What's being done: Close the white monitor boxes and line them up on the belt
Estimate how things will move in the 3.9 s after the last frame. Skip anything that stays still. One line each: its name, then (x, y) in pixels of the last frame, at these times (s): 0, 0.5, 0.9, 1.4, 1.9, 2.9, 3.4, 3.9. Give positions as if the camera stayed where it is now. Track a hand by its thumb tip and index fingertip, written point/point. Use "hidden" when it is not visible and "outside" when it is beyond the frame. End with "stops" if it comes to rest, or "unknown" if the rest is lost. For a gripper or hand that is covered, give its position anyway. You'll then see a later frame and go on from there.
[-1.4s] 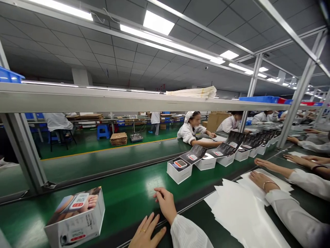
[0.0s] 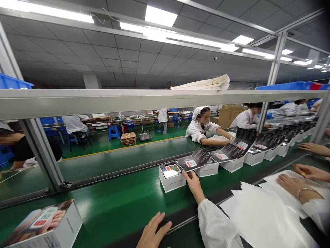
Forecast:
white monitor box: (172, 176) (156, 183) (151, 187) (128, 213) outside stops
white monitor box: (207, 167) (207, 167) (207, 167) (207, 167) (183, 172) (153, 200) (127, 214) (49, 246)
white monitor box: (230, 161) (230, 161) (230, 161) (230, 161) (230, 161) (230, 161) (195, 176) (190, 183)
left hand: outside/(171, 223) (156, 225)/(162, 210) (154, 199)/(153, 177) (138, 210)/(145, 179) (147, 204)/(151, 179) (155, 208)/(161, 174) (139, 213)/(145, 178) (171, 204)/(177, 180)
right hand: (184, 171)/(183, 171) (176, 177)/(174, 171) (171, 178)/(171, 172) (167, 183)/(165, 180) (197, 166)/(195, 168) (165, 180)/(163, 178) (207, 167)/(214, 168) (201, 173)/(197, 168)

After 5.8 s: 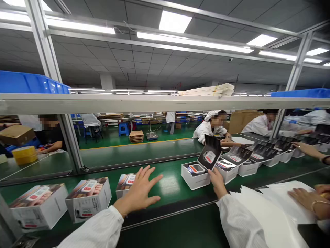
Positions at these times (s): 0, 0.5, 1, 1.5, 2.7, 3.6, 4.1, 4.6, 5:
white monitor box: (196, 175) (183, 180) (163, 189) (135, 196) (76, 192) stops
white monitor box: (226, 170) (226, 170) (226, 170) (226, 170) (226, 170) (175, 177) (167, 176) (157, 183) (135, 186)
white monitor box: (247, 167) (247, 167) (247, 167) (247, 167) (247, 167) (247, 167) (247, 167) (247, 167) (181, 176)
left hand: (158, 198)/(163, 177) (180, 198)/(179, 175) (167, 193)/(173, 168) (148, 198)/(154, 172) (169, 242)/(176, 224) (171, 244)/(175, 223) (165, 202)/(169, 186) (156, 198)/(165, 179) (140, 200)/(147, 175)
right hand: (208, 169)/(208, 164) (195, 178)/(192, 173) (177, 173)/(170, 175) (175, 189)/(173, 186) (173, 190)/(171, 194) (192, 174)/(195, 172) (182, 183)/(180, 177) (176, 178)/(170, 179) (197, 173)/(197, 174)

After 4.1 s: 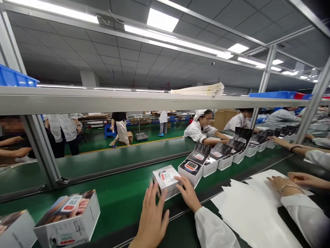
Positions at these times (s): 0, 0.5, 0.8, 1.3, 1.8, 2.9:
white monitor box: (168, 182) (158, 193) (133, 200) (101, 211) stops
white monitor box: (190, 172) (190, 172) (179, 178) (172, 182) (163, 188) (126, 210)
left hand: (162, 208)/(166, 190) (152, 205)/(161, 182) (134, 210)/(140, 181) (160, 200)/(158, 177) (161, 197)/(153, 167) (129, 210)/(141, 177)
right hand: (178, 184)/(175, 178) (171, 180)/(165, 182) (192, 173)/(191, 174) unknown

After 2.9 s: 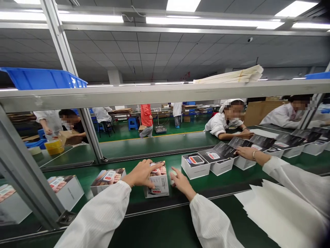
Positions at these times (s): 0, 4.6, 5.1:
white monitor box: (156, 180) (73, 192) (73, 192)
white monitor box: (220, 163) (185, 174) (156, 181)
left hand: (154, 187)/(163, 162) (175, 182)/(181, 159) (153, 186)/(159, 164)
right hand: (173, 170)/(171, 168) (186, 165)/(180, 166) (221, 160)/(221, 160)

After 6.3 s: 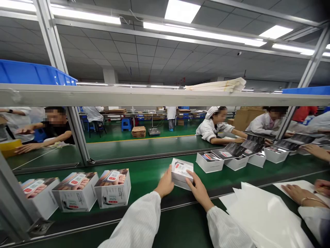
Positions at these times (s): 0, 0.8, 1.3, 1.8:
white monitor box: (182, 174) (145, 185) (129, 183) (129, 183)
white monitor box: (210, 161) (210, 161) (197, 163) (181, 175)
left hand: (171, 183)/(173, 164) (141, 191)/(151, 166) (156, 201)/(164, 175) (170, 185)/(175, 165)
right hand: (189, 178)/(188, 171) (178, 181)/(175, 178) (211, 158)/(209, 162) (196, 172)/(191, 168)

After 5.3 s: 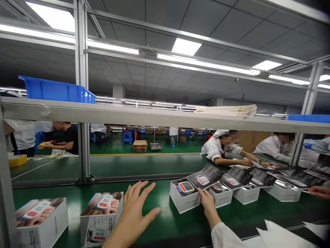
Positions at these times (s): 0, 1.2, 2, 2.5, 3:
white monitor box: (185, 194) (173, 208) (130, 212) stops
white monitor box: (219, 194) (219, 194) (187, 194) (180, 195) (171, 203)
left hand: (154, 207)/(155, 186) (166, 224)/(179, 193) (161, 205)/(166, 184) (174, 211)/(170, 187) (170, 216)/(178, 183)
right hand: (199, 189)/(197, 189) (181, 199)/(175, 196) (202, 192)/(200, 188) (190, 196)/(189, 190) (185, 194)/(181, 193)

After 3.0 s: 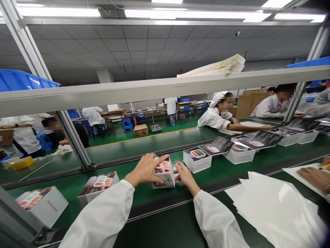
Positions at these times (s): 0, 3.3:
white monitor box: (163, 172) (132, 181)
right hand: (176, 163)/(174, 163) (182, 169)/(179, 173)

